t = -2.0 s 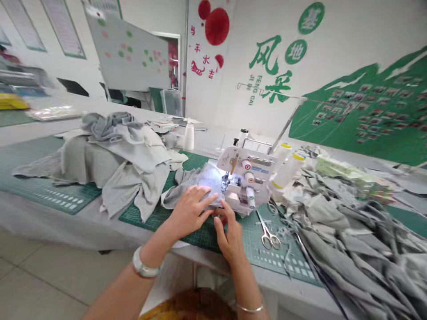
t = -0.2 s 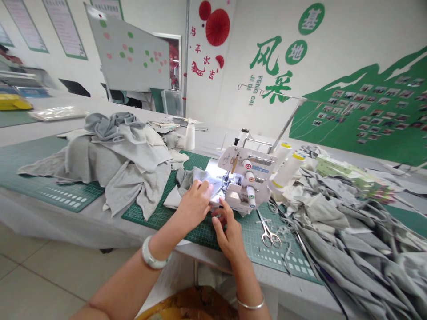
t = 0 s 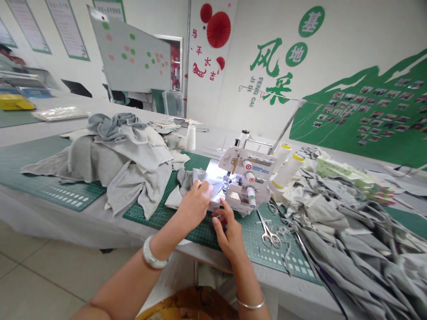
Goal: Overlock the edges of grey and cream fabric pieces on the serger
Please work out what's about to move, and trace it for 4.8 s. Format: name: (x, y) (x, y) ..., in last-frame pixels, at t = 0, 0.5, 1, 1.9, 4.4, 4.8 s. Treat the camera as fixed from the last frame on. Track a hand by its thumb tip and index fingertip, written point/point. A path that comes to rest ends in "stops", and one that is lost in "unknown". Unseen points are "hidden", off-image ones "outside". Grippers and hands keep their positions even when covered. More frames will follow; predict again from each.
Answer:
grey fabric piece: (188, 181) (189, 186) (196, 192) (180, 229) (195, 231) (193, 241)
left hand: (205, 199)/(214, 190) (204, 207)/(217, 199) (200, 224)/(210, 217) outside (233, 145)/(233, 149) (216, 198)/(219, 191)
right hand: (216, 219)/(220, 200) (212, 220)/(219, 199) (216, 218)/(212, 204) (222, 212)/(219, 208) (217, 208)/(216, 209) (215, 210)/(215, 210)

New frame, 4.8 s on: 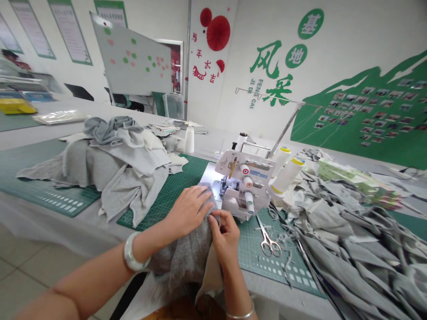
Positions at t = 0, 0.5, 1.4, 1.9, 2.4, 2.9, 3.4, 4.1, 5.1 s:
grey fabric piece: (187, 252) (185, 253) (182, 245) (182, 240) (179, 236) (179, 235) (182, 238) (180, 234) (183, 231)
left hand: (211, 206)/(215, 198) (211, 211)/(220, 201) (214, 212)/(223, 205) (207, 210)/(220, 209) (209, 200)/(213, 197) (211, 202)/(219, 204) (209, 206)/(218, 202) (207, 203)/(219, 182) (227, 148)/(226, 156)
right hand: (211, 218)/(211, 217) (206, 232)/(205, 229) (220, 218)/(221, 217) (221, 209)/(214, 202) (215, 214)/(213, 201) (215, 211)/(208, 205) (216, 212)/(212, 204) (214, 203)/(210, 194) (213, 204)/(211, 194)

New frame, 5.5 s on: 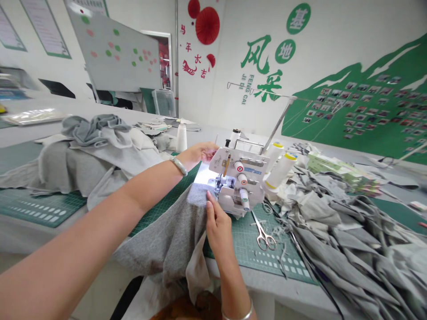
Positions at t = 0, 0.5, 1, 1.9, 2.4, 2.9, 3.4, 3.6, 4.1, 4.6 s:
grey fabric piece: (177, 233) (176, 234) (177, 234) (167, 222) (165, 229) (162, 237) (165, 237) stops
left hand: (229, 152)/(226, 154) (229, 151)/(226, 155) (217, 154)/(214, 160) (137, 173)/(136, 172) (197, 187)/(205, 184) (208, 198)/(215, 197) stops
right hand: (209, 203)/(206, 193) (208, 204)/(207, 193) (208, 204)/(208, 193) (208, 206)/(207, 194) (207, 207)/(207, 193) (210, 223)/(216, 208) (211, 228)/(204, 228) (211, 228)/(203, 228) (206, 229)/(203, 234) (205, 228)/(203, 238)

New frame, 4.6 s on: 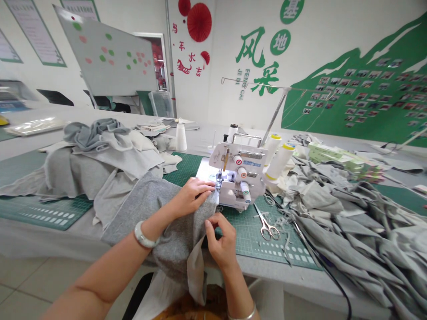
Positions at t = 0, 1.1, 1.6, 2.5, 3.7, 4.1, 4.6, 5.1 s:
grey fabric piece: (172, 231) (172, 234) (163, 203) (160, 206) (158, 211) (159, 212) (158, 210) (171, 222)
left hand: (209, 193)/(216, 191) (211, 197)/(217, 189) (212, 204)/(219, 195) (211, 203)/(218, 194) (208, 210)/(216, 203) (207, 207)/(215, 199) (197, 204)/(204, 191) (173, 190)/(181, 184)
right hand: (209, 222)/(207, 231) (208, 224)/(208, 237) (209, 224)/(209, 237) (203, 226)/(203, 229) (206, 232)/(207, 239) (211, 246)/(209, 243) (201, 251)/(199, 246) (202, 247)/(198, 236)

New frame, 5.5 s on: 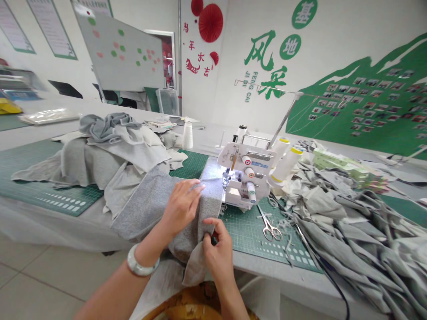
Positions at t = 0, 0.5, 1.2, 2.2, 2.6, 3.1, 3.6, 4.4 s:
grey fabric piece: (163, 203) (169, 198) (170, 195) (172, 196) (180, 222) (180, 216) (180, 215) (182, 219)
left hand: (199, 195)/(207, 186) (219, 200)/(223, 190) (218, 192)/(223, 183) (221, 197)/(224, 190) (216, 192)/(223, 184) (217, 189)/(224, 180) (215, 183)/(223, 176) (215, 187)/(222, 181)
right hand: (209, 235)/(203, 224) (212, 241)/(207, 233) (215, 238)/(211, 229) (215, 235)/(208, 228) (214, 234)/(206, 226) (216, 231)/(208, 224) (215, 229)/(207, 219) (220, 232)/(215, 220)

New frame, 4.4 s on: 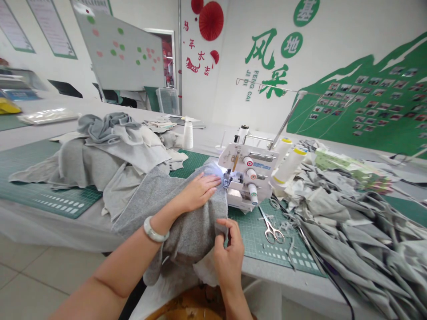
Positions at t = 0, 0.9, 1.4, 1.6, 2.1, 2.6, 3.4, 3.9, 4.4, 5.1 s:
grey fabric piece: (181, 222) (182, 226) (182, 221) (182, 220) (182, 218) (180, 212) (178, 225) (180, 221) (172, 198) (170, 197)
left hand: (215, 189)/(223, 183) (217, 201)/(222, 193) (218, 201)/(224, 189) (218, 198)/(223, 188) (214, 189)/(222, 183) (177, 195)/(182, 187) (219, 191)/(224, 185) (218, 188)/(225, 182) (216, 196)/(223, 192) (220, 203)/(222, 188)
right hand: (221, 236)/(216, 223) (215, 238)/(210, 225) (217, 238)/(213, 227) (216, 238)/(213, 227) (215, 238)/(209, 226) (216, 238)/(209, 225) (212, 236)/(206, 226) (212, 238)/(208, 229) (213, 233)/(208, 228) (216, 225)/(214, 224)

